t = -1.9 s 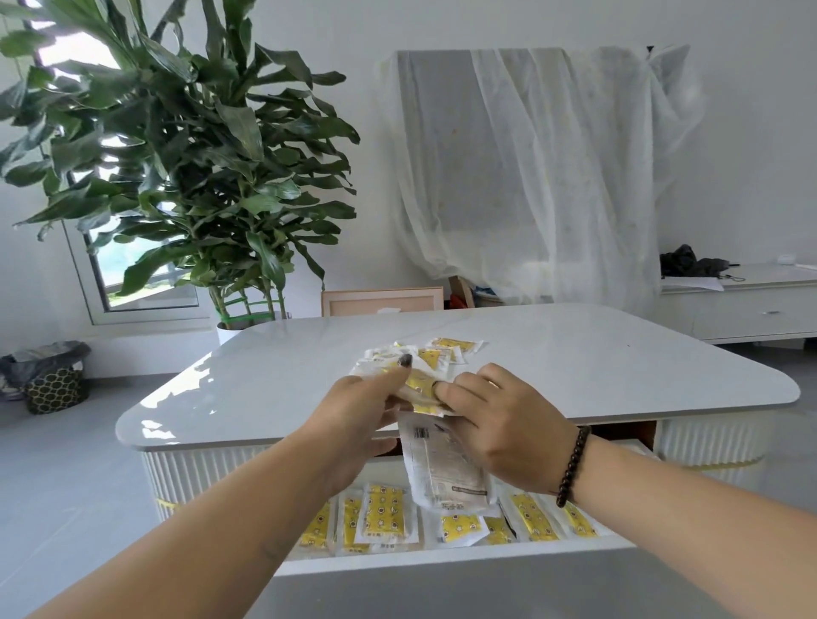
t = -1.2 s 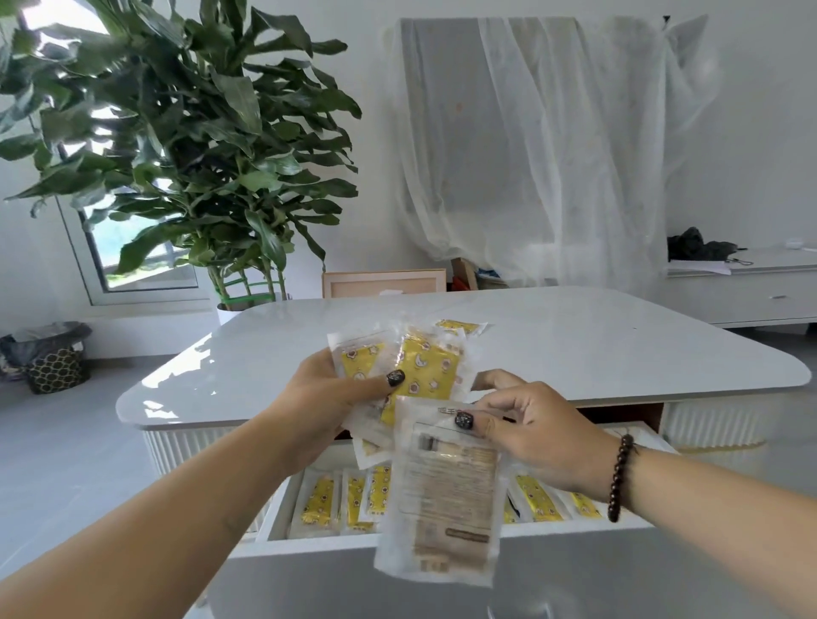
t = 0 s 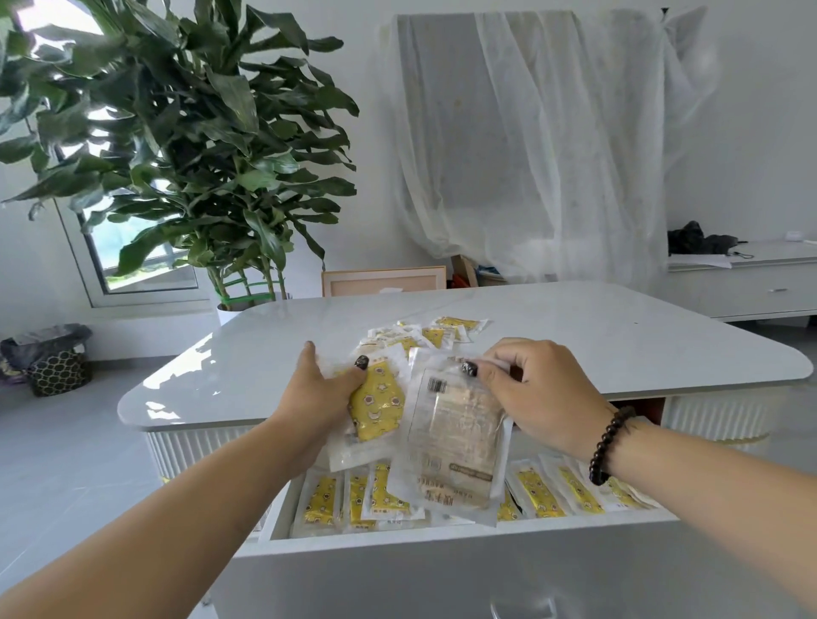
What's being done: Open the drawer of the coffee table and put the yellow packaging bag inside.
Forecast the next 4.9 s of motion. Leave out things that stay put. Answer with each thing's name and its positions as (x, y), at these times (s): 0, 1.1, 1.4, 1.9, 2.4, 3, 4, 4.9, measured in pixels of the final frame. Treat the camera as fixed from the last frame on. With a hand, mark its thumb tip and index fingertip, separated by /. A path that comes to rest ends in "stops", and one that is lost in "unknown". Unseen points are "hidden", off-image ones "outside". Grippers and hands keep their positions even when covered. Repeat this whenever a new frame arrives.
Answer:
yellow packet in clear wrapper: (452, 437) (411, 402) (433, 398) (492, 365) (449, 388) (462, 441) (420, 405) (489, 399)
bunch of yellow packets: (373, 406) (387, 461) (391, 462) (402, 412) (399, 444) (390, 486) (383, 467) (409, 438)
left hand: (366, 361)/(323, 339) (396, 378)/(408, 402) (397, 366)/(417, 406) (388, 368)/(397, 399) (372, 374)/(395, 405) (410, 387)/(425, 427) (404, 413)/(407, 413) (430, 419)/(410, 398)
right hand: (471, 357)/(504, 388) (441, 389)/(447, 368) (440, 409)/(445, 401) (498, 386)/(497, 363) (469, 390)/(471, 354) (463, 391)/(457, 372) (451, 429)/(456, 410) (511, 382)/(510, 408)

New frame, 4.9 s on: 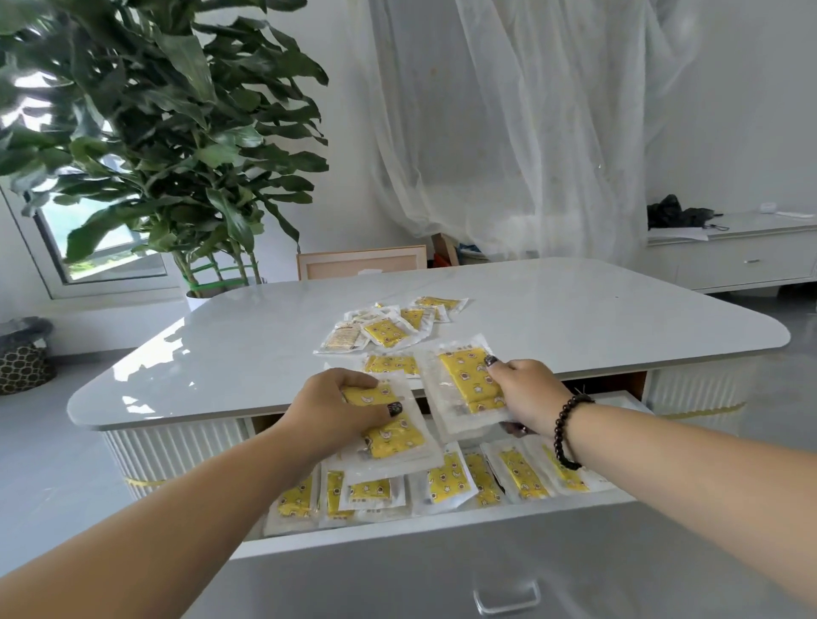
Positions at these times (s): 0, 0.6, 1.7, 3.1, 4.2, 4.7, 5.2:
yellow packet in clear wrapper: (468, 382) (485, 452) (502, 483) hidden hidden hidden hidden
bunch of yellow packets: (383, 428) (371, 446) (393, 428) (528, 448) (517, 464) stops
yellow packet in clear wrapper: (391, 364) (391, 364) (391, 364) (391, 364) (391, 364) (399, 366) (350, 341)
left hand: (404, 406)/(383, 384) (383, 423)/(375, 403) (388, 408)/(388, 385) (464, 438)/(470, 434) (402, 385)/(411, 381) (405, 369)/(353, 352) (353, 357)/(344, 354)
right hand: (491, 363)/(490, 390) (509, 441)/(509, 440) (446, 408)/(442, 445) (542, 433)/(543, 434) (468, 382)/(478, 391) (435, 338)/(447, 347) (409, 334)/(426, 337)

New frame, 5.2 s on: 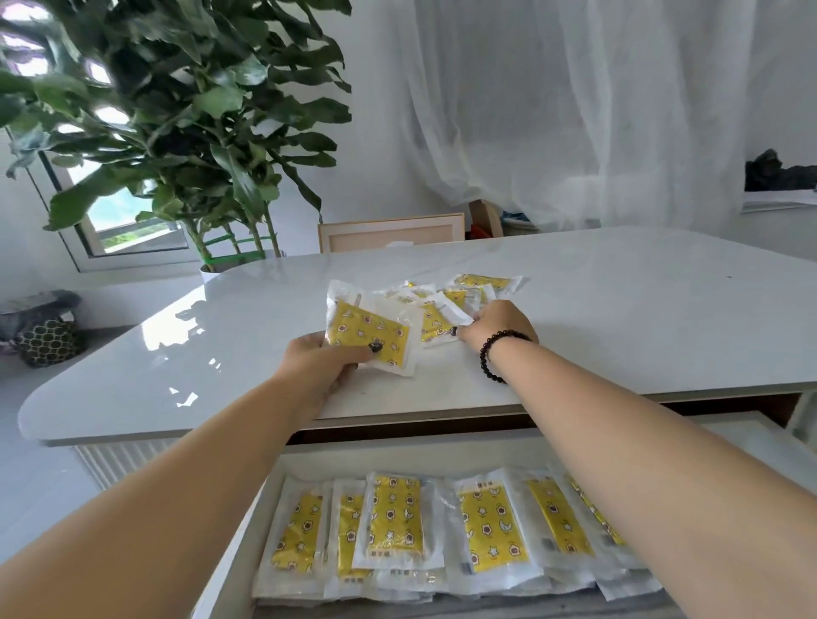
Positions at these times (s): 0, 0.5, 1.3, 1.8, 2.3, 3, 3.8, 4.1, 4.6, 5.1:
yellow packet in clear wrapper: (370, 332) (373, 339) (383, 353) (332, 326) (302, 325) (320, 328) (377, 333) (357, 336) (336, 334) (374, 345)
yellow packet in clear wrapper: (437, 319) (497, 302) (404, 372) hidden hidden hidden hidden hidden hidden hidden
yellow packet in clear wrapper: hidden hidden hidden (403, 310) (377, 331) (401, 297) (414, 360) (426, 366) (436, 338) (430, 309)
left hand: (374, 356)/(362, 350) (371, 353)/(359, 341) (380, 359)/(374, 345) (327, 336)/(324, 329) (300, 340)/(290, 330) (310, 339)/(264, 321) (365, 327)/(371, 341) (337, 328)/(343, 330) (310, 318)/(321, 318) (384, 345)/(375, 334)
right hand: (450, 323)/(472, 326) (505, 323)/(500, 292) (426, 324)/(432, 292) (426, 329)/(401, 292) (402, 318)/(419, 309) (434, 315)/(429, 319) (407, 316)/(419, 336) (414, 330)/(422, 321) (428, 353)/(443, 308) (433, 338)/(439, 298)

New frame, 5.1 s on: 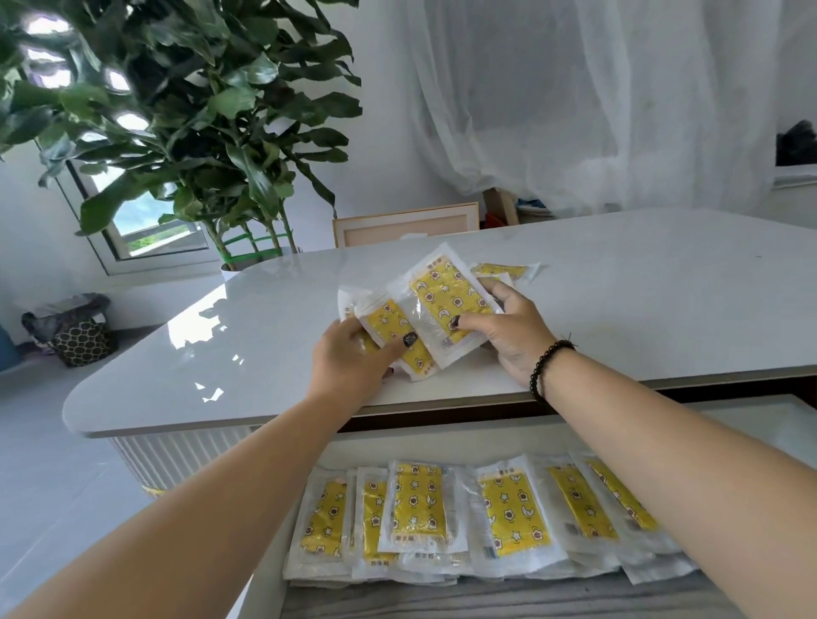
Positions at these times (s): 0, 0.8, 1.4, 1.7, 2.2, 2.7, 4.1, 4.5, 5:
yellow packet in clear wrapper: (393, 336) (399, 337) (391, 330) (395, 325) (378, 435) (344, 551) (542, 498) (565, 483) (562, 482)
yellow packet in clear wrapper: (447, 299) (446, 336) (443, 335) (452, 325) (465, 519) (421, 605) outside (757, 485) (752, 502)
left hand: (403, 335)/(393, 325) (432, 361)/(423, 333) (422, 351)/(415, 326) (436, 349)/(432, 333) (406, 474)/(416, 442) (352, 480)/(361, 514) (522, 476)/(540, 459) (545, 469)/(551, 442) (546, 467)/(547, 437)
right hand: (451, 327)/(456, 287) (438, 307)/(444, 294) (430, 331)/(448, 298) (428, 327)/(452, 305) (461, 415)/(454, 365) (451, 433)/(486, 431) (786, 448)/(808, 451) (726, 494)/(719, 492) (701, 478)/(719, 473)

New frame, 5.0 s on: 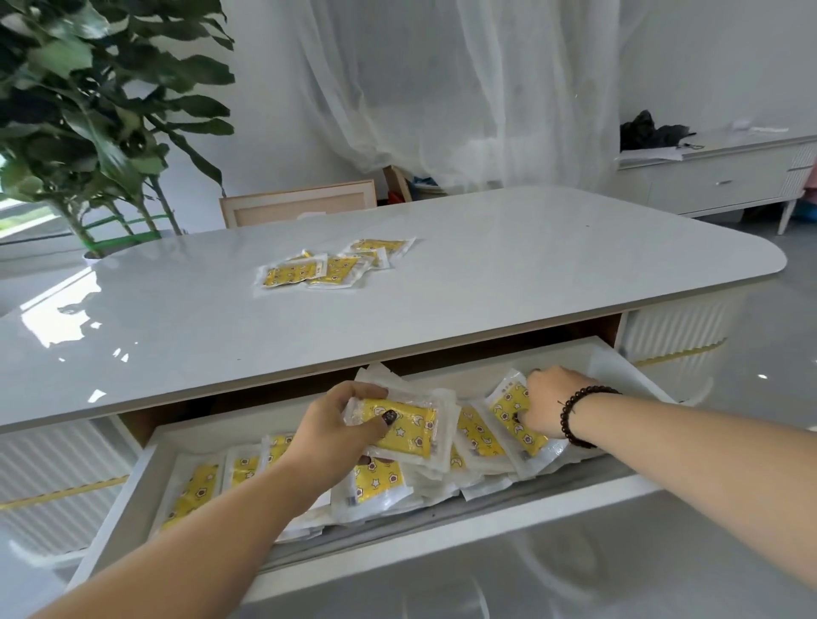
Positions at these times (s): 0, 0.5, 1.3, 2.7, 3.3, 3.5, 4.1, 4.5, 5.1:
yellow packet in clear wrapper: (400, 428) (410, 432) (418, 419) (346, 463) (343, 457) stops
yellow packet in clear wrapper: (521, 417) hidden hidden (477, 429) stops
yellow packet in clear wrapper: (292, 272) (292, 272) (292, 272) (292, 272) (292, 272) (292, 272) (300, 270) (305, 271) (295, 316)
yellow packet in clear wrapper: (337, 269) (337, 269) (337, 269) (337, 269) (337, 269) (337, 269) (337, 269) (342, 274) (341, 324)
yellow packet in clear wrapper: (380, 245) (380, 245) (380, 245) (380, 245) (380, 245) (380, 245) (380, 245) (370, 247) (372, 277)
left hand: (388, 417)/(389, 391) (397, 418)/(394, 401) (381, 438)/(371, 409) (287, 462)/(292, 456) (250, 417)/(261, 418) (264, 363)/(269, 352) (320, 271)/(296, 249) (338, 269)/(319, 258) (334, 317)/(319, 289)
right hand: (522, 409)/(535, 403) (420, 404)/(430, 416) (441, 425)/(447, 407) (370, 447)/(375, 427) (384, 390)/(385, 405) (396, 340)/(399, 349) (375, 246)/(388, 241) (352, 262)/(361, 254) (355, 301)/(365, 279)

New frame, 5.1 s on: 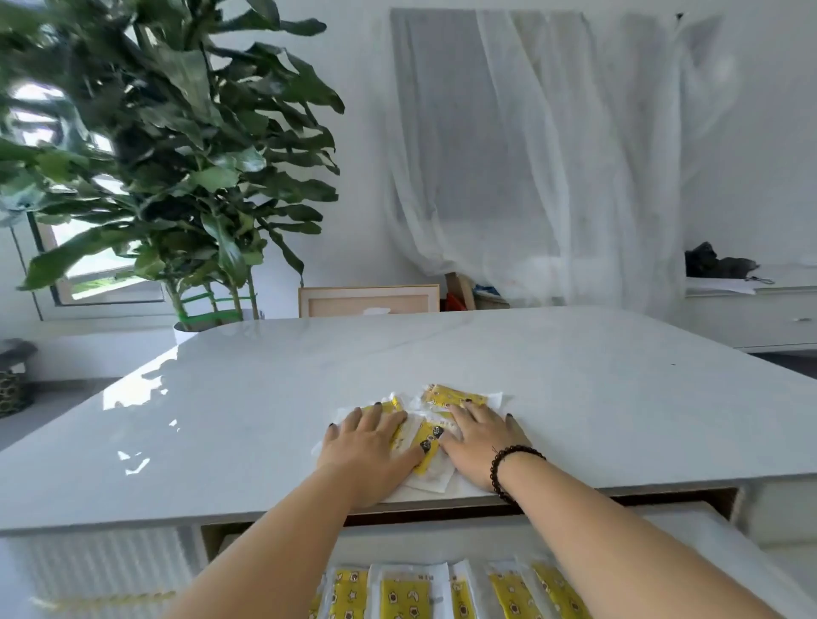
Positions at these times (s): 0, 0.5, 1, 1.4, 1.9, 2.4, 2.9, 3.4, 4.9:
yellow packet in clear wrapper: (377, 431) (376, 465) (390, 451) (361, 429) (365, 424) (404, 448) (370, 409) (340, 414) (359, 439)
yellow packet in clear wrapper: (428, 451) (419, 499) (423, 453) (413, 455) (426, 457) (437, 463) (397, 429) (368, 433) (376, 465)
yellow packet in clear wrapper: (457, 400) (472, 434) (457, 413) (455, 409) (458, 409) (458, 409) (453, 420) (445, 420) (467, 402)
left hand: (423, 444)/(404, 406) (396, 489)/(403, 441) (345, 461)/(385, 456) (321, 451)/(348, 427) (367, 427)/(354, 391) (408, 445)/(396, 431) (375, 415)/(375, 409) (344, 406)/(296, 386) (357, 434)/(365, 414)
right hand: (442, 427)/(449, 400) (444, 479)/(457, 447) (454, 435)/(452, 430) (415, 447)/(454, 418) (421, 454)/(453, 439) (467, 429)/(467, 401) (453, 396)/(454, 381) (439, 440)/(468, 415) (488, 424)/(487, 426)

